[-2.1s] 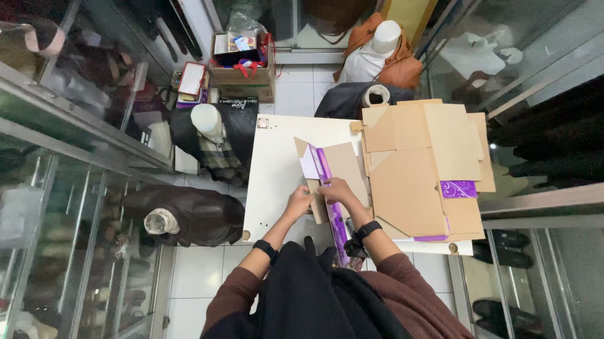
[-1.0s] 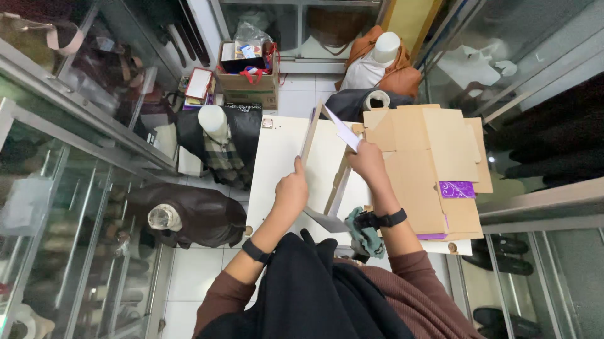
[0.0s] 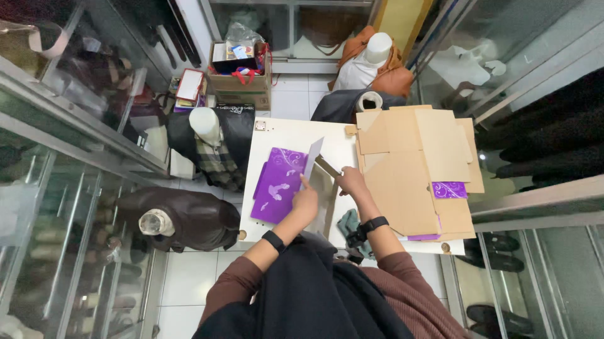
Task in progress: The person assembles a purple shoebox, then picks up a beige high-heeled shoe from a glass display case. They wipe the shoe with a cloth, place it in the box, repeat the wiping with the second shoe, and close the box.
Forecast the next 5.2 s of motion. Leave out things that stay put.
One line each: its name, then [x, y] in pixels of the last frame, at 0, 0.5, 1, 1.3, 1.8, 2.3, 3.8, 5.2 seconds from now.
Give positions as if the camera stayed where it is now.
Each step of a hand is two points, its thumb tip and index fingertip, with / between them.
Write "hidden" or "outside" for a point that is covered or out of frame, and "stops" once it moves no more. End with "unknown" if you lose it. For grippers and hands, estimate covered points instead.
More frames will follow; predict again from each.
left hand: [311, 197]/[297, 176] [299, 203]/[297, 172] [320, 204]/[311, 185] [321, 200]/[321, 176] [318, 204]/[312, 177] [317, 198]/[310, 175] [319, 192]/[315, 172] [328, 197]/[320, 177]
right hand: [338, 179]/[342, 183] [318, 185]/[312, 179] [323, 178]/[334, 156] [310, 214]/[334, 186] [324, 197]/[340, 171] [325, 193]/[334, 175] [324, 175]/[336, 152] [335, 213]/[340, 204]

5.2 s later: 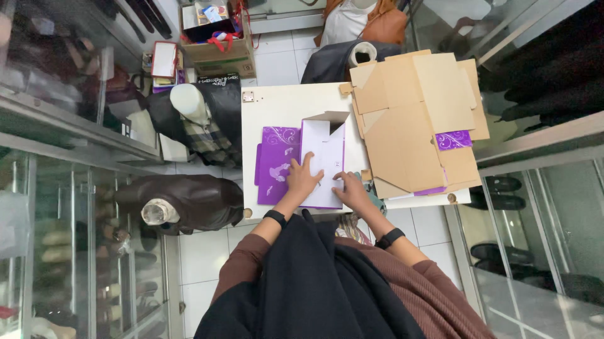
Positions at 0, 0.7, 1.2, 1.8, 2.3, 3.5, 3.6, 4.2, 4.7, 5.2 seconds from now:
purple shoebox: [312, 164] [309, 163] [303, 167] [303, 168] [305, 167] [298, 146] [303, 151] [305, 150] [307, 154] [324, 161]
left hand: [322, 173]/[312, 153] [321, 169]/[306, 157] [315, 172]/[301, 156] [314, 169]/[301, 155] [316, 168]/[302, 153] [231, 172]/[237, 168] [238, 171]/[240, 169] [278, 177]/[254, 156] [286, 192]/[296, 169] [375, 186]/[379, 159]
right hand: [332, 189]/[336, 179] [323, 178]/[332, 175] [328, 152]/[317, 145] [334, 159]/[321, 149] [331, 163]/[315, 144] [295, 177]/[289, 171] [302, 182]/[289, 176] [336, 181]/[336, 162] [395, 194]/[394, 184] [545, 281]/[543, 273]

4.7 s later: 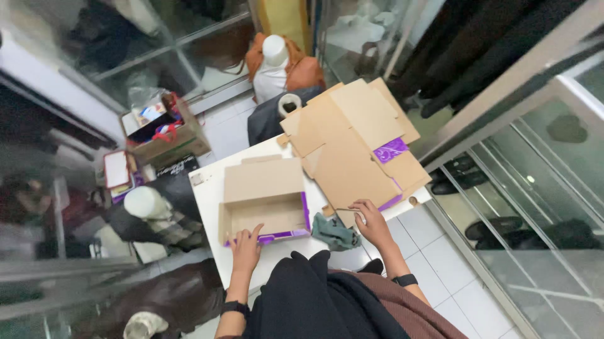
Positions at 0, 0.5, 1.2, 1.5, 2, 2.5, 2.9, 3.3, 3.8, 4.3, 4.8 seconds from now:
purple shoebox: [265, 209] [491, 107] stops
left hand: [261, 249]/[262, 225] [335, 216]/[329, 190] outside outside outside outside outside outside outside outside outside
right hand: [355, 215]/[351, 207] [508, 246]/[503, 239] outside outside outside outside outside outside outside outside outside

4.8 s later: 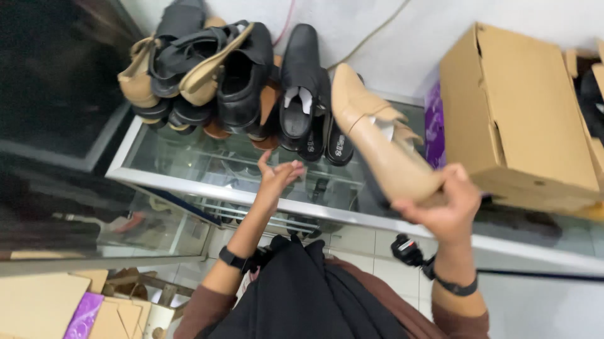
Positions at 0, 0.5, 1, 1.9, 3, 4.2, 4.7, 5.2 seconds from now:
beige high-heeled shoe: [401, 132] [130, 305] outside outside outside outside outside outside
beige high-heeled shoe: [382, 141] [153, 298] outside outside outside stops
left hand: [293, 163]/[268, 153] [123, 320]/[131, 304] outside outside outside outside outside outside
right hand: [393, 203]/[428, 185] outside/[215, 321] outside outside outside outside outside outside

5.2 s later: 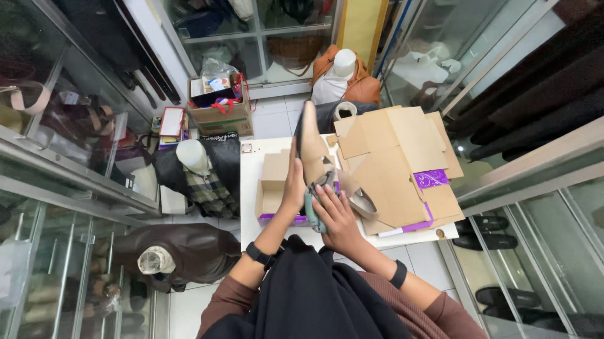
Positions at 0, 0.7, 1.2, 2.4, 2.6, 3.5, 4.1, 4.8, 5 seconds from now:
beige high-heeled shoe: [314, 160] [314, 158] [296, 165] [303, 185] [309, 186] [306, 169] [279, 164] [284, 174] [273, 168]
gray-green cloth: [318, 202] [324, 192] [362, 204] [310, 175] [316, 171] [323, 170] [309, 197] [296, 179] [293, 200]
left hand: [300, 160]/[299, 140] [302, 165]/[294, 146] [278, 164]/[293, 157] [304, 191]/[304, 181] [305, 191]/[307, 181] [306, 168]/[311, 161] [270, 160]/[279, 156] [273, 164]/[284, 158] [263, 160]/[273, 158]
right hand: [324, 219]/[314, 198] [333, 208]/[322, 182] [374, 182]/[374, 179] [323, 199]/[310, 169] [329, 189]/[315, 160] [334, 184]/[321, 165] [317, 208]/[300, 196] [304, 183]/[287, 167] [302, 205]/[280, 192]

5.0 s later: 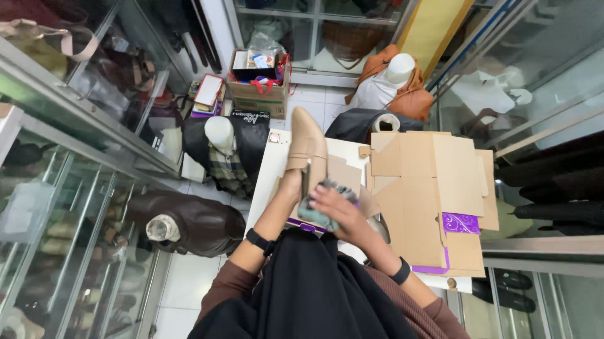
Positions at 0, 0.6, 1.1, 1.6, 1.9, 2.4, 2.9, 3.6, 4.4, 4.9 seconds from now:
beige high-heeled shoe: [309, 164] [321, 163] [328, 171] [327, 163] [321, 159] [320, 162] [323, 162] [337, 163] [348, 186] [357, 191]
gray-green cloth: [326, 205] [335, 191] [340, 188] [344, 185] [336, 210] [338, 212] [342, 215] [341, 192] [366, 154] [378, 148]
left hand: [301, 154]/[311, 154] [314, 153]/[324, 150] [320, 157]/[334, 157] [319, 155]/[327, 151] [319, 152]/[324, 150] [317, 154]/[324, 152] [321, 153]/[328, 152] [342, 166]/[341, 153] [354, 189]/[350, 165] [361, 189]/[353, 163]
right hand: [334, 213]/[316, 197] [335, 204]/[327, 192] [343, 200]/[332, 181] [345, 194]/[337, 174] [333, 223]/[321, 207] [337, 225]/[325, 212] [338, 228]/[329, 214] [342, 211]/[343, 190] [365, 179]/[359, 150] [377, 160]/[392, 129]

